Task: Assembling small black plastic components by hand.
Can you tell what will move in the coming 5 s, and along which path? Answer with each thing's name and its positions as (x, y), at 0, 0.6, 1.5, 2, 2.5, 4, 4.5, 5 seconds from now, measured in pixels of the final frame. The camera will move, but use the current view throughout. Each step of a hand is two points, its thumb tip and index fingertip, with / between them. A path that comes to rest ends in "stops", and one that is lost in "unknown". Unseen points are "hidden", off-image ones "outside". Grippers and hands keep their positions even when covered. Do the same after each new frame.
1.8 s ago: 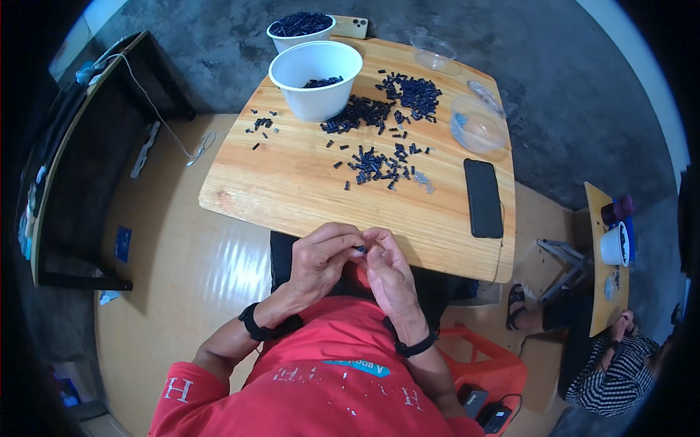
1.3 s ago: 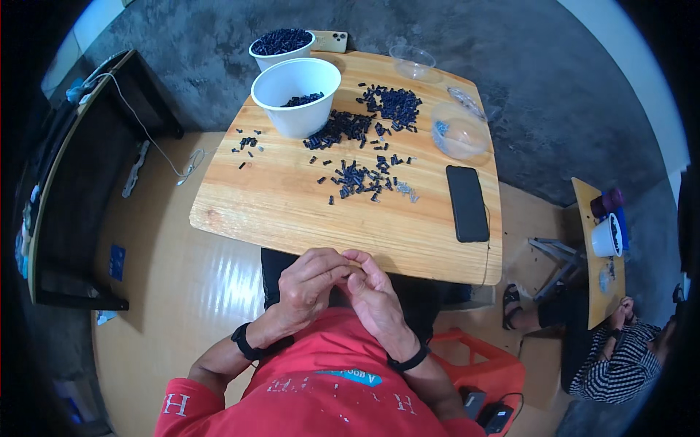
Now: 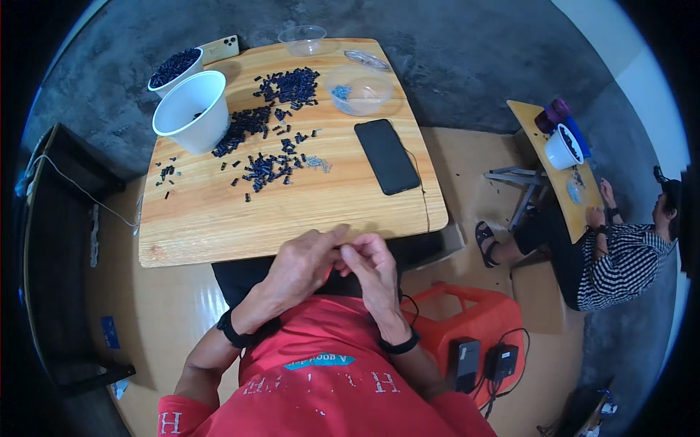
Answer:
small black plastic housing: hidden hidden hidden hidden hidden hidden (262, 187) (279, 216)
left hand: (332, 256)/(345, 227) (239, 215)/(235, 204) (236, 189)/(236, 178) (255, 184)/(258, 177) (255, 185)/(259, 174) (245, 193)/(244, 182) (258, 193)/(257, 185) (276, 222)/(275, 213)
right hand: (344, 250)/(343, 240) (471, 231)/(475, 225) (300, 196)/(298, 191) (296, 187)/(296, 182) (310, 190)/(309, 188) (250, 249)/(248, 245) (297, 213)/(294, 208) (291, 215)/(289, 206)

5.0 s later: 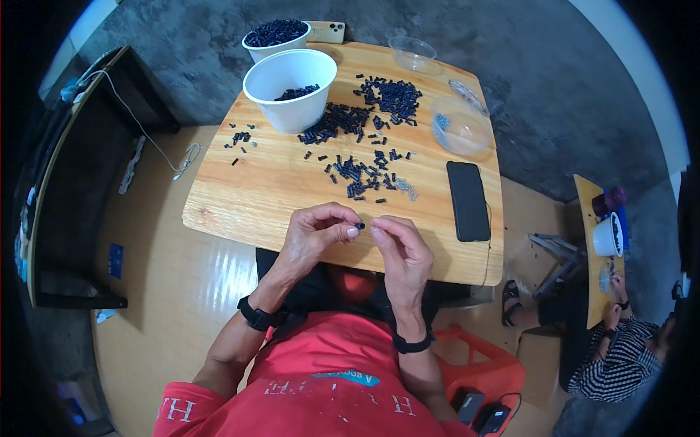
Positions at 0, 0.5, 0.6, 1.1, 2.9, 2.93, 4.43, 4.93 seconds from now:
small black plastic housing: (360, 226) (364, 231) (364, 231) (352, 233) (369, 239) (369, 239) (364, 250) (364, 253)
small black plastic insert: (359, 198) (359, 198) (359, 198) (359, 198) (379, 244) (379, 244) (369, 251) (367, 254)
left hand: (355, 232)/(357, 223) (360, 237)/(362, 228) (359, 238)/(362, 229) (352, 238)/(356, 230) (364, 247)/(369, 236) (364, 248)/(368, 236) (355, 251)/(363, 244) (356, 255)/(362, 248)
right hand: (375, 232)/(376, 221) (376, 234)/(374, 224) (375, 235)/(374, 225) (354, 251)/(360, 224) (388, 248)/(386, 241) (387, 248)/(385, 241) (376, 249)/(376, 260) (377, 248)/(375, 266)

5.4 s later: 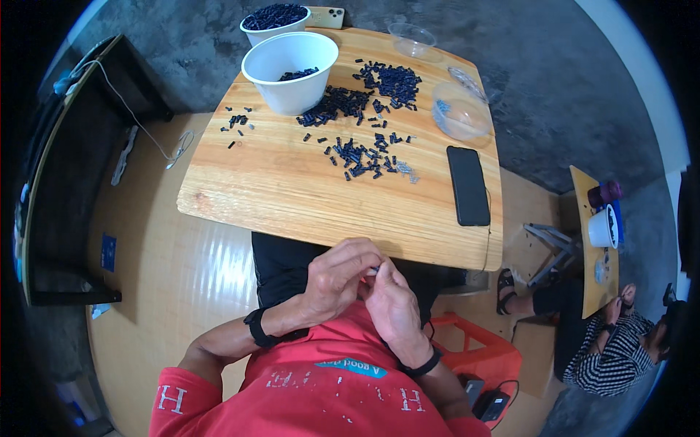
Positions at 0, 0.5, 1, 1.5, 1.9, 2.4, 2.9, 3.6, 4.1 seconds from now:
small black plastic housing: hidden hidden hidden (357, 160) (370, 198) (377, 210) (375, 207) (375, 217) (374, 223)
tiny metal spring: hidden hidden hidden hidden (411, 180) (403, 209) (381, 223) stops
left hand: (363, 271)/(378, 259) (332, 193)/(332, 181) (354, 168)/(353, 165) (353, 163)/(350, 157) (365, 200)/(364, 200) (373, 213)/(376, 206) (370, 211)/(377, 201) (368, 216)/(371, 211) (370, 222)/(369, 214)
right hand: (388, 264)/(363, 251) (492, 284)/(493, 271) (482, 282)/(484, 278) (432, 211)/(434, 201) (422, 186)/(421, 178) (407, 210)/(410, 206) (385, 229)/(386, 215) (384, 227)/(391, 218) (383, 231)/(390, 225)

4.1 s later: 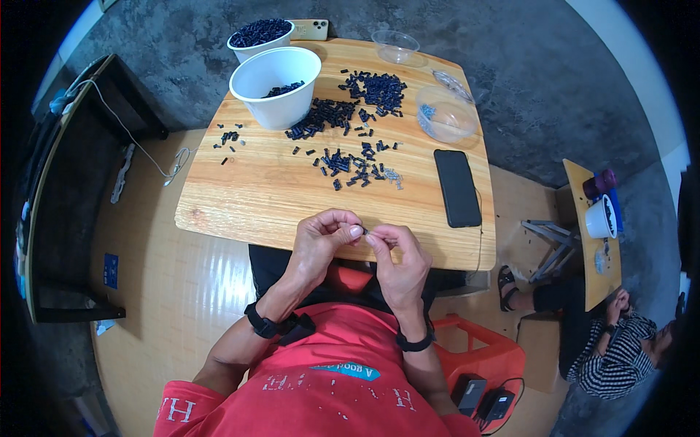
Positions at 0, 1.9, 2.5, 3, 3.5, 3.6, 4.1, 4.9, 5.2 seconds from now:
small black plastic housing: (363, 231) (331, 210) (331, 206) (353, 220) (356, 232) stops
small black plastic insert: (365, 184) (365, 184) (363, 190) (361, 223) (363, 232) stops
left hand: (359, 229)/(358, 222) (329, 219)/(333, 210) (328, 213)/(329, 204) (349, 227)/(352, 216) (347, 231)/(356, 225) (344, 232)/(355, 227) stops
right hand: (372, 237)/(379, 231) (373, 219)/(374, 197) (371, 193)/(371, 186) (369, 226)/(366, 221) (370, 232)/(367, 228) (368, 234)/(366, 231) (365, 232)/(364, 228) (368, 235)/(365, 231) (371, 233)/(366, 233)

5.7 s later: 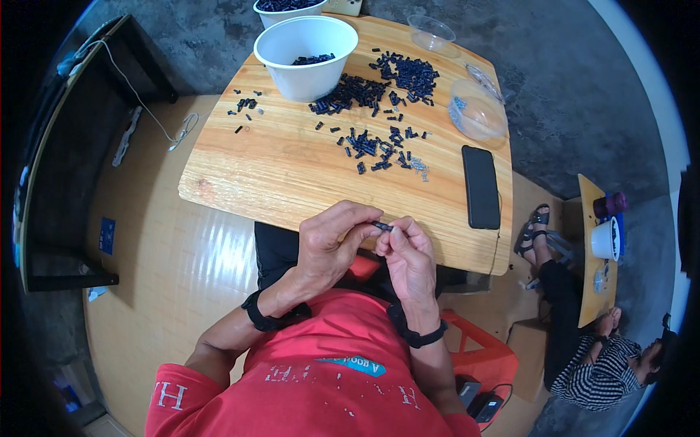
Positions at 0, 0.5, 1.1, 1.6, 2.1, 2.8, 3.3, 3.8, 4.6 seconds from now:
small black plastic housing: (378, 224) (379, 232) (377, 232) (386, 243) (381, 250) hidden hidden hidden hidden
small black plastic insert: (386, 227) (382, 232) (380, 234) (389, 244) (384, 250) hidden hidden hidden hidden
left hand: (369, 228)/(376, 213) (362, 233)/(379, 222) (369, 234)/(376, 224) (378, 247)/(390, 232) (372, 254)/(384, 239) (384, 251)/(395, 237) (354, 155)/(364, 147) (368, 157)/(371, 152) (376, 198)/(377, 189)
right hand: (397, 229)/(392, 226) (388, 229)/(373, 219) (397, 236)/(366, 231) (401, 240)/(375, 231) (395, 252)/(367, 233) (401, 249)/(384, 232) (499, 284)/(501, 276) (513, 276)/(525, 272) (428, 190)/(429, 187)

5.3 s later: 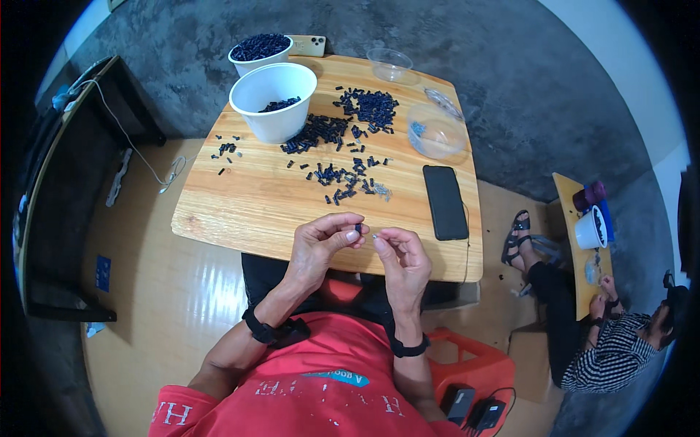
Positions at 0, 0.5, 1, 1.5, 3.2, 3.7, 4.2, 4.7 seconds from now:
small black plastic housing: (359, 228) (360, 237) (355, 244) (349, 252) (321, 226) (322, 225) (344, 238) (346, 247)
small black plastic insert: (336, 200) (336, 200) (336, 200) (336, 200) (336, 196) (342, 217) (350, 244) (351, 249)
left hand: (355, 233)/(358, 216) (357, 243)/(361, 231) (342, 246)/(356, 240) (337, 250)/(349, 245) (317, 232)/(321, 221) (320, 230)/(322, 218) (338, 243)/(342, 231) (338, 248)/(346, 243)
right hand: (379, 240)/(382, 232) (371, 243)/(373, 238) (366, 247)/(374, 236) (363, 256)/(362, 248) (343, 202)/(343, 196) (360, 225)/(358, 216) (354, 254)/(355, 244) (359, 255)/(357, 249)

